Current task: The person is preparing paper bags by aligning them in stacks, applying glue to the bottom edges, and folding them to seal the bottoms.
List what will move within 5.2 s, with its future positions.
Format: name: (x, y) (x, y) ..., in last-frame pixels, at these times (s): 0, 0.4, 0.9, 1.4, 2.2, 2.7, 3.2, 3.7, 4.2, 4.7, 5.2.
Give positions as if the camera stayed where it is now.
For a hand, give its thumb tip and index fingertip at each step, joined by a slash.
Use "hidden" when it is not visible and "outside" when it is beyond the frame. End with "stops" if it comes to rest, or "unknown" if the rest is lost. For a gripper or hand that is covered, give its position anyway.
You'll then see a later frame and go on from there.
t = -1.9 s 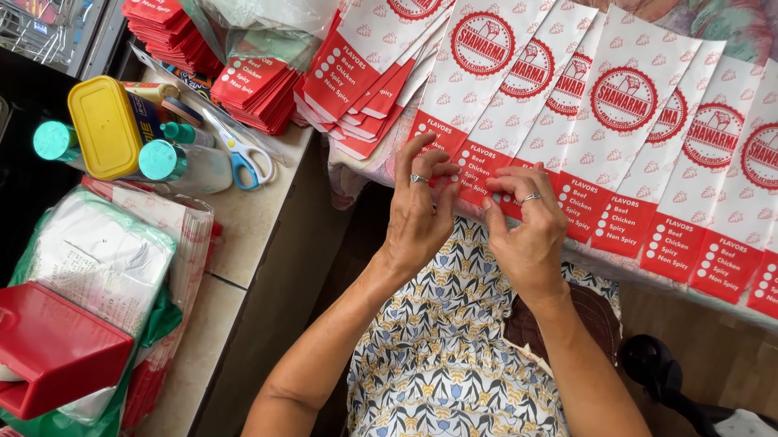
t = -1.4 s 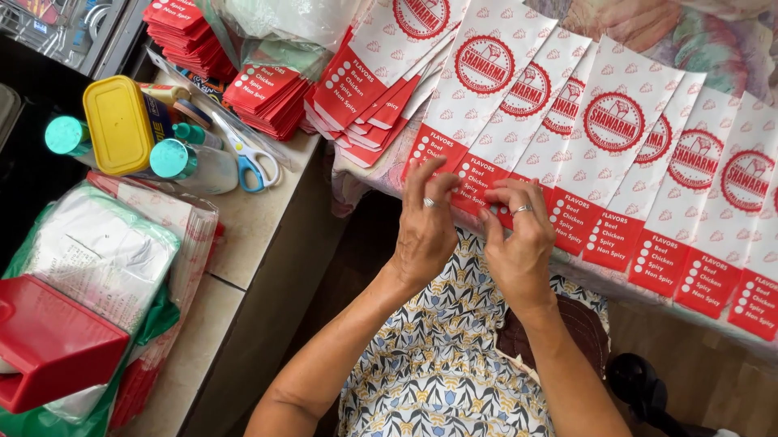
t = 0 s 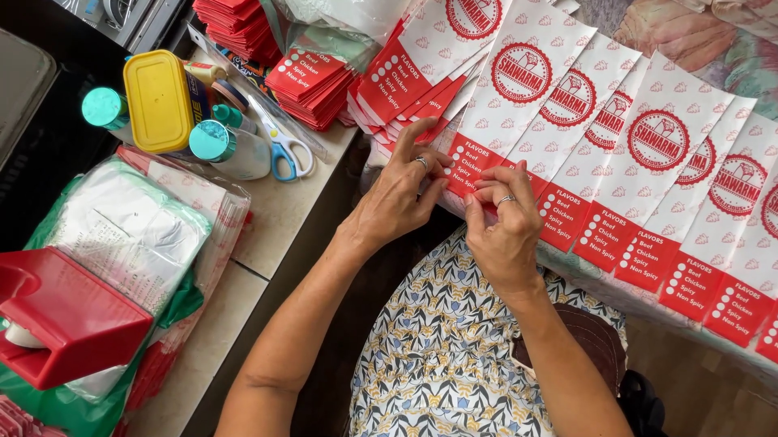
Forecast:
left hand: (447, 182)/(437, 178) (455, 173)/(442, 155) (433, 169)/(432, 151) (447, 166)/(442, 157) (462, 178)/(474, 170) (555, 370)/(576, 336) (563, 349)/(578, 355) (537, 333)/(544, 335) (562, 344)/(540, 332) (537, 354)/(538, 339) (557, 348)/(539, 338)
right hand: (464, 191)/(474, 199) (470, 189)/(481, 189) (466, 189)/(476, 184) (466, 191)/(478, 187) (488, 197)/(490, 181) (579, 364)/(598, 348) (594, 369)/(592, 362) (572, 376)/(587, 358) (580, 367)/(594, 369) (574, 385)/(593, 362) (588, 370)/(598, 389)

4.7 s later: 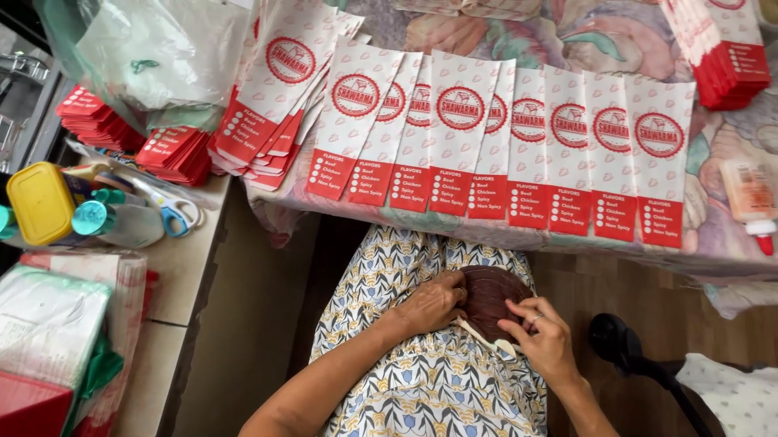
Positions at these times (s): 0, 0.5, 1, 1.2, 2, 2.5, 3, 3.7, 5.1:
bunch of red and white shawarma paper bags: (490, 143) (490, 143) (490, 143) (492, 146) (485, 146) (466, 153) (468, 154) (477, 139) (448, 132)
left hand: (464, 314)/(463, 301) (469, 299)/(459, 298) (397, 169)/(386, 146) (377, 144)/(366, 93) (454, 125)/(408, 98) (486, 136)/(442, 111) (479, 133)/(443, 116) (479, 141)/(453, 119) (436, 127)/(428, 97)
right hand: (501, 327)/(508, 301) (513, 312)/(528, 326) (645, 212)/(660, 197) (632, 190)/(661, 158) (523, 153)/(572, 134) (484, 161)/(522, 117) (482, 162)/(521, 146) (473, 166)/(489, 138) (523, 137)/(526, 126)

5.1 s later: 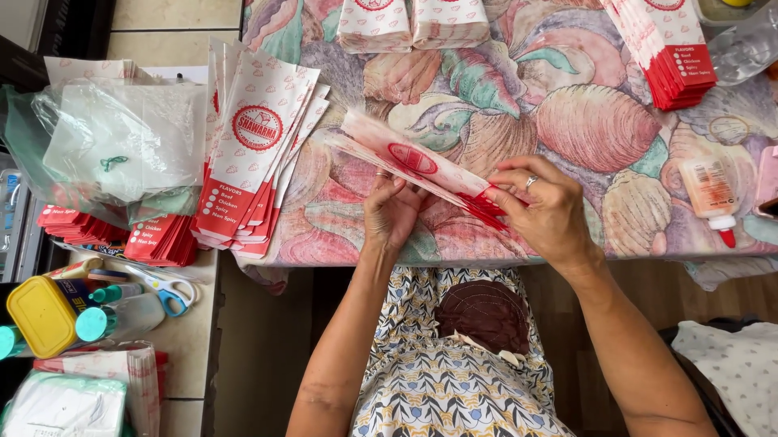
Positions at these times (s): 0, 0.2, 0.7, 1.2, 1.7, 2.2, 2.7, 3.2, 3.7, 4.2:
bunch of red and white shawarma paper bags: (419, 172) (422, 170) (425, 180) (428, 173) (453, 202) (473, 217) stops
left hand: (405, 183)/(394, 153) (405, 186)/(394, 154) (407, 185)/(397, 157) (406, 185)/(396, 159) (391, 196)/(365, 191) (422, 225)/(408, 176) (429, 227)/(409, 182) stops
right hand: (487, 190)/(488, 181) (495, 187)/(497, 185) (486, 208)/(490, 197) (500, 213)/(487, 197) (518, 227)/(521, 218) (542, 235)/(570, 189) (567, 228)/(572, 226) (571, 226)/(574, 227) (569, 224)/(574, 223) (580, 223)/(581, 224)

